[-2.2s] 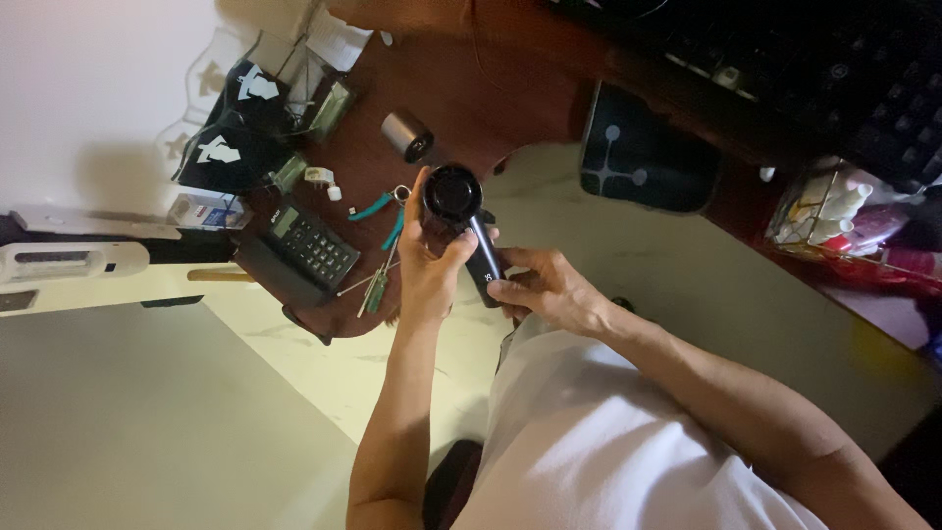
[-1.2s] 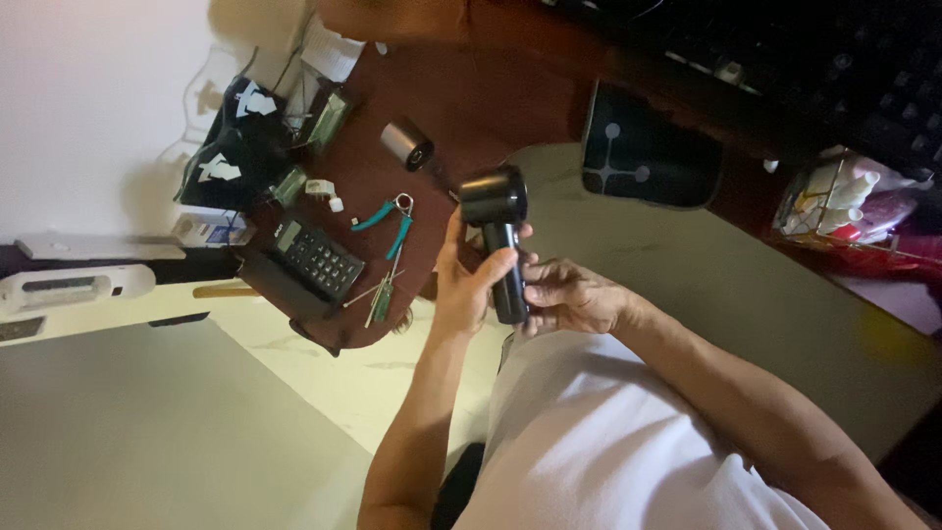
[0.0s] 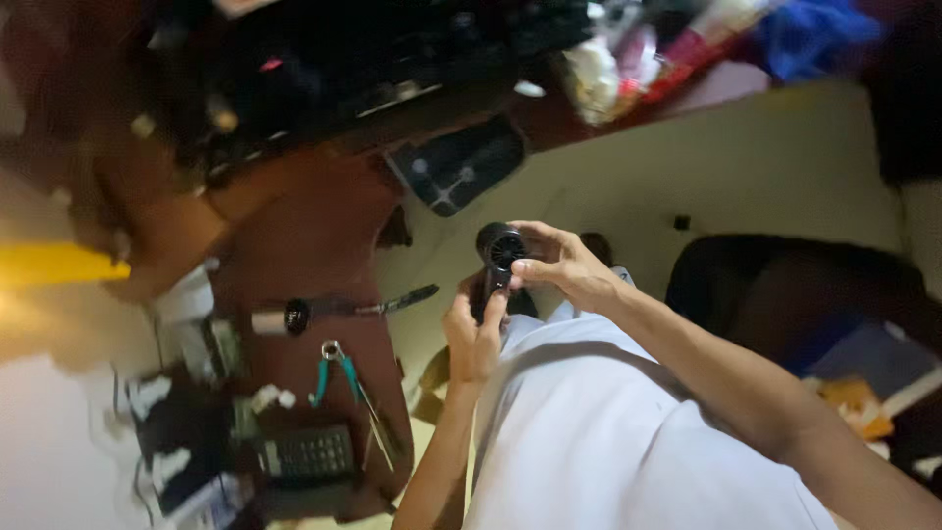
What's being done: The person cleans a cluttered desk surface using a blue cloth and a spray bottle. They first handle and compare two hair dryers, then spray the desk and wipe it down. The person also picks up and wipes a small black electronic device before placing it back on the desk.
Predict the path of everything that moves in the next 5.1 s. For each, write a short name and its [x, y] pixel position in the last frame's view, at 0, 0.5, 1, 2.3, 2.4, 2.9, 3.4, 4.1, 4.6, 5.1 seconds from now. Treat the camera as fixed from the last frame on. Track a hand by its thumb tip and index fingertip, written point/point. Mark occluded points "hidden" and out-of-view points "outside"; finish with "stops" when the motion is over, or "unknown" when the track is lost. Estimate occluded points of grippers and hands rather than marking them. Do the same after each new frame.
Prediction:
black handheld fan-like dryer: [499, 261] [613, 270] [654, 286] [595, 264] [589, 262] [569, 244] [518, 234] [469, 206] [457, 196] [473, 184]
left hand: [499, 292]/[499, 280] [600, 289]/[606, 275] [642, 298]/[640, 290] [597, 290]/[584, 264] [589, 286]/[581, 262] [559, 260]/[568, 245] [501, 255]/[525, 231] [456, 227]/[485, 193] [448, 219]/[477, 203] [455, 206]/[493, 195]
right hand: [516, 269]/[503, 231] [644, 280]/[638, 236] [676, 293]/[676, 247] [613, 286]/[595, 206] [618, 282]/[597, 201] [615, 265]/[587, 183] [565, 230]/[525, 173] [515, 198]/[475, 161] [505, 187]/[473, 143] [496, 186]/[461, 148]

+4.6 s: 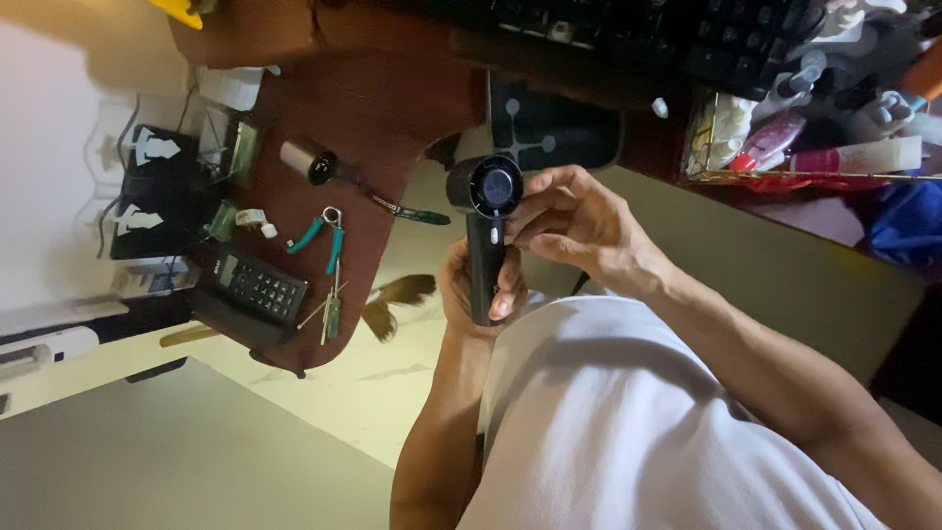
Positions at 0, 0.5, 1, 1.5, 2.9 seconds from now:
black handheld fan-like dryer: [486, 227] [507, 222] [512, 218] [521, 224] [350, 170]
left hand: [467, 238]/[501, 241] [479, 230]/[520, 242] [487, 225]/[529, 227] [497, 230]/[539, 246] [360, 183]/[349, 184]
right hand: [534, 247]/[527, 188] [527, 239]/[514, 183] [537, 237]/[523, 180] [545, 242]/[536, 185] [582, 281]/[580, 258]

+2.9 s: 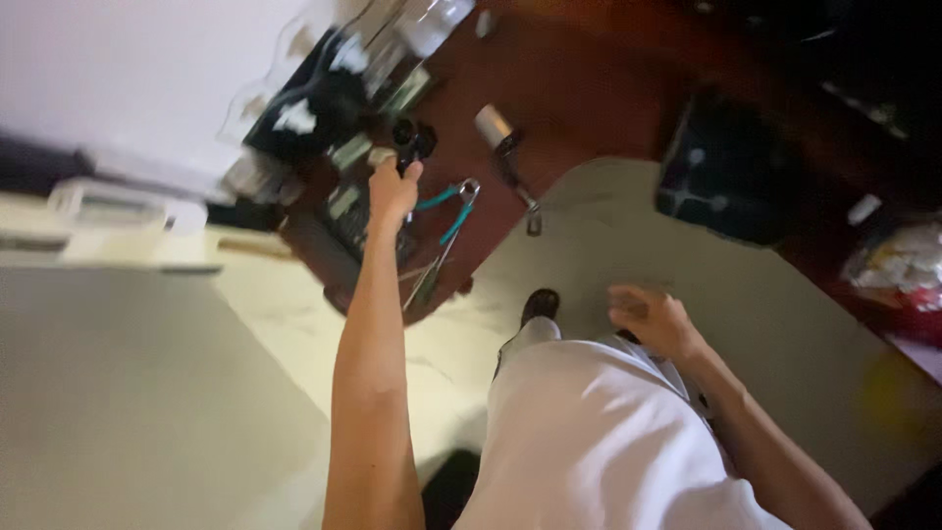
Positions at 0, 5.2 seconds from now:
left hand: [417, 165]/[403, 164] outside

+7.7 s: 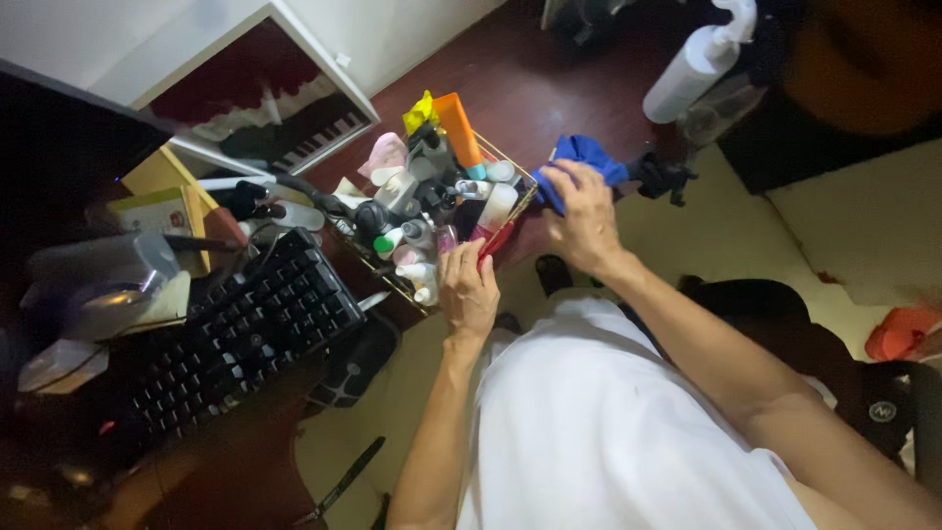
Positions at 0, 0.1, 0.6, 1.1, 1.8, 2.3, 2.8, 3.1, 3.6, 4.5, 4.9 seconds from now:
blue cloth: [583, 165] [581, 162] [556, 147] [472, 63] [547, 82] [560, 231] [548, 260] [546, 272] [548, 285] [526, 318] [528, 319]
clear spray bottle with black trigger: [724, 109] [724, 109] [724, 109] [724, 109] [724, 109] [724, 109] [724, 109] [743, 102] [721, 230] [653, 271] [621, 259]
left hand: [489, 255]/[483, 238] [487, 254]/[483, 242] [475, 249]/[471, 239] [469, 239]/[466, 231] [472, 238]/[468, 230] [598, 226]/[560, 168] [569, 235]/[550, 202] [565, 249]/[546, 213] [566, 269]/[548, 235] [542, 311]/[523, 278] [543, 313]/[524, 279]
right hand: [549, 217]/[543, 180] [560, 213]/[548, 179] [567, 135]/[560, 117] [479, 99]/[462, 82] [538, 113]/[527, 89] [575, 215]/[578, 190] [770, 82]/[830, 52] [770, 74]/[824, 48] [745, 185]/[742, 164] [634, 233]/[634, 226] [599, 232]/[598, 212]

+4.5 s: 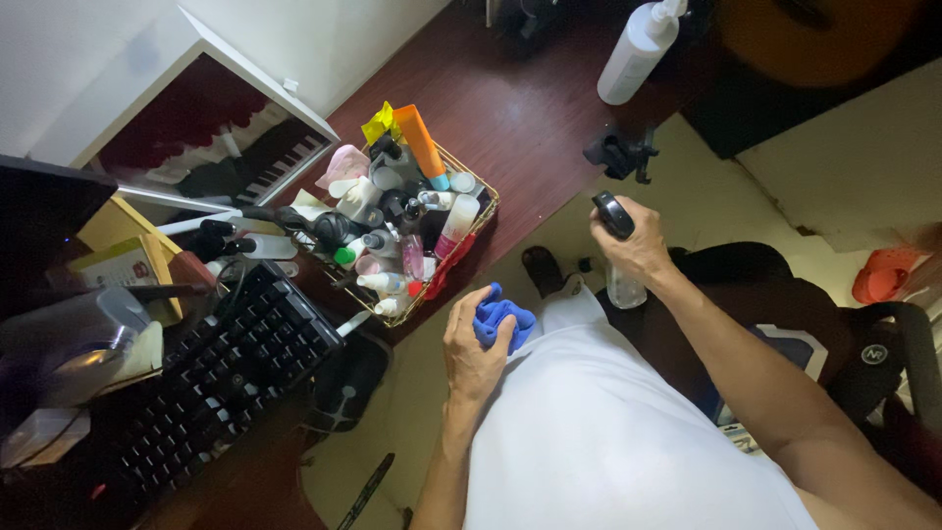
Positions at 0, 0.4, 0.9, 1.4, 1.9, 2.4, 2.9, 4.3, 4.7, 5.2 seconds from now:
blue cloth: [502, 321] [504, 322] [502, 318] [528, 269] [538, 251] [544, 233] [551, 91] [523, 165] [492, 54] [427, 13]
clear spray bottle with black trigger: [621, 256] [589, 249] [606, 226] [725, 78] [722, 41] stops
left hand: [511, 317]/[488, 286] [512, 318]/[490, 287] [509, 315]/[483, 284] [537, 275]/[505, 241] [545, 260]/[515, 227] [543, 239]/[512, 209] [541, 242]/[491, 204] [529, 257]/[502, 228] [525, 249]/[497, 224] [492, 234]/[464, 220]
right hand: [593, 225]/[593, 218] [560, 229]/[557, 209] [596, 202]/[592, 173] [754, 21]/[804, 25] outside [729, 55]/[758, 20] [539, 141]/[542, 100] [538, 197]/[520, 170] [499, 91]/[489, 64] [436, 53]/[424, 25]

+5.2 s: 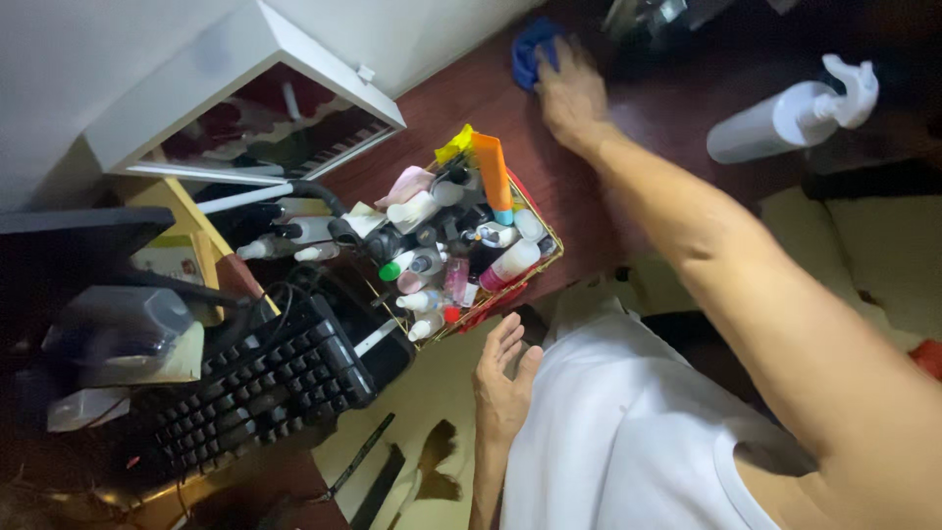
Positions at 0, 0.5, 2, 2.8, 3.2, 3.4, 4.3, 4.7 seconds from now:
blue cloth: [539, 53] [602, 155] [640, 272] stops
purple spray bottle: hidden hidden hidden [917, 300] [895, 414] [800, 391] [675, 387] [677, 387]
left hand: [539, 349]/[514, 315] [556, 348]/[537, 313] [581, 410]/[574, 371] [598, 418]/[593, 377] [716, 446]/[713, 363] [738, 450]/[743, 384] [586, 301]/[654, 295] [595, 306]/[652, 298]
right hand: [535, 92]/[531, 57] [607, 181]/[600, 154] [928, 175]/outside outside outside outside [635, 381]/[656, 367] [639, 378]/[660, 367]

